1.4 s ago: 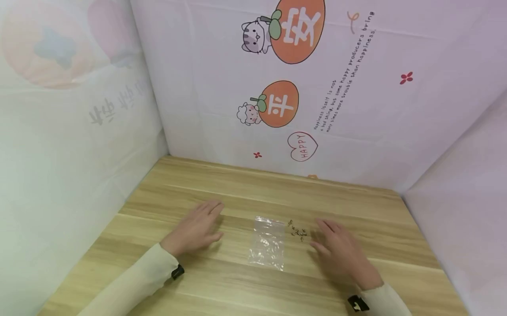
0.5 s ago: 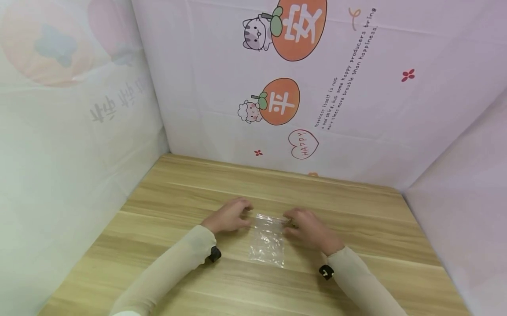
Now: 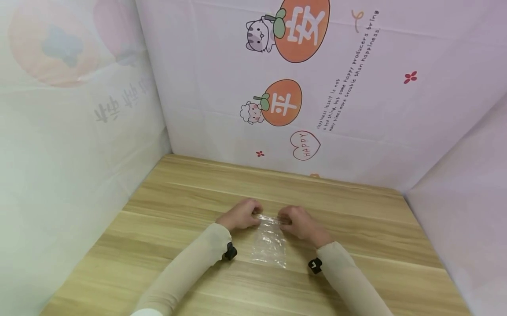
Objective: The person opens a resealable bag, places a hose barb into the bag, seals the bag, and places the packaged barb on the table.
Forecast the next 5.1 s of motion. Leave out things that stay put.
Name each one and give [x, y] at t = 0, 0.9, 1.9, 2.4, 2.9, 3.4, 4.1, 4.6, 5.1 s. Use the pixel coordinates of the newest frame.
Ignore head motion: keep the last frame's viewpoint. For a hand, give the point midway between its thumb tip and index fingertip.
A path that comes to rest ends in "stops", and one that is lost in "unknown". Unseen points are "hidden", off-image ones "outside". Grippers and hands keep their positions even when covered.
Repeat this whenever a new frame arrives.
left hand: [267, 217] [268, 219] [262, 212] [269, 219] [274, 227] [278, 220] [277, 220] [275, 224] [278, 226]
right hand: [284, 223] [285, 223] [285, 221] [286, 221] [289, 221] [286, 219] [280, 226] [276, 229] [275, 226]

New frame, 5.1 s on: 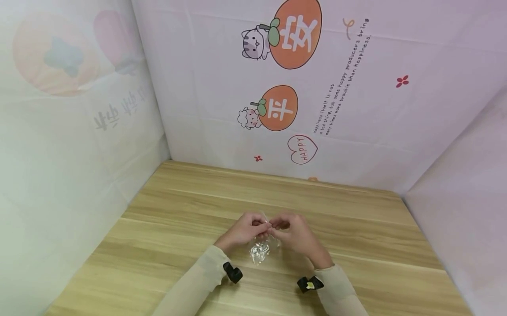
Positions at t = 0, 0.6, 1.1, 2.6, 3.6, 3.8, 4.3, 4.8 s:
clear resealable plastic bag: [262, 241] [260, 240] [265, 236] [268, 235] stops
right hand: [273, 229] [274, 228] [277, 228] [277, 228] [278, 228] [278, 227] [281, 229] [284, 232]

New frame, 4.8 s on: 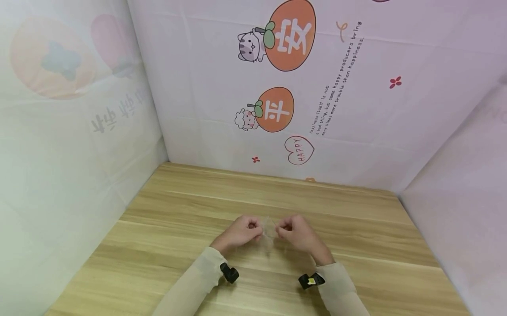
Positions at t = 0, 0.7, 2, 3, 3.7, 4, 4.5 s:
left hand: [265, 233] [264, 232] [262, 234] [279, 231] [279, 235] [278, 233] [275, 231]
right hand: [281, 232] [286, 234] [292, 235] [290, 234] [288, 233] [289, 231] [303, 223]

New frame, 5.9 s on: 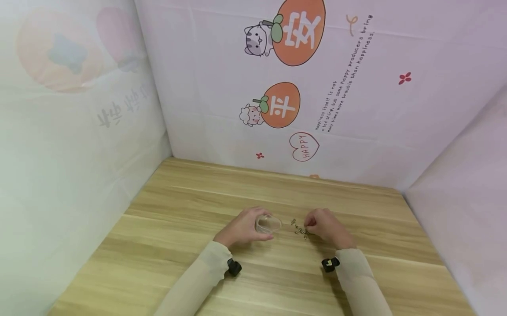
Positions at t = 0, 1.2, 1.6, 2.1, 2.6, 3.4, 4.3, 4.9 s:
small dark hose barb: [305, 229] [298, 220] [290, 218] [279, 220] [280, 219] hidden hidden hidden
right hand: [310, 229] [305, 220] [295, 217] [286, 219] [286, 220] [297, 212] [313, 231] [313, 234]

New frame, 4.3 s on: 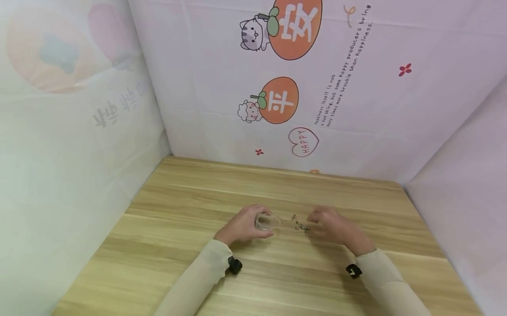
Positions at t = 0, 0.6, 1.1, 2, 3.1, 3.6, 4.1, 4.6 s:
small dark hose barb: [307, 229] [307, 229] [306, 228] [309, 227] [295, 224] [282, 220] [271, 218] hidden
right hand: [313, 227] [314, 231] [312, 230] [320, 230] [307, 226] [291, 223] [278, 222] [278, 217]

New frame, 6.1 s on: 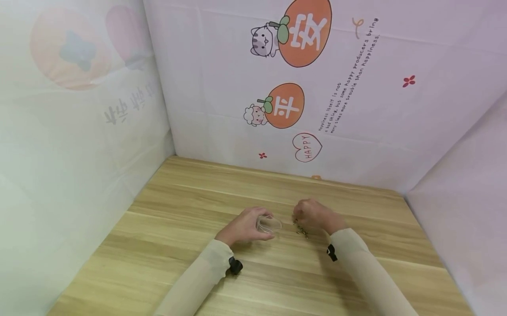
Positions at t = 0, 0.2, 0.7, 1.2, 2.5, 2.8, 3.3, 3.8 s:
small dark hose barb: [295, 220] [294, 221] [295, 220] [295, 221] [295, 218] [292, 214] [280, 216] [272, 217]
right hand: [301, 219] [301, 221] [301, 222] [303, 223] [304, 220] [300, 217] [288, 220] [278, 223]

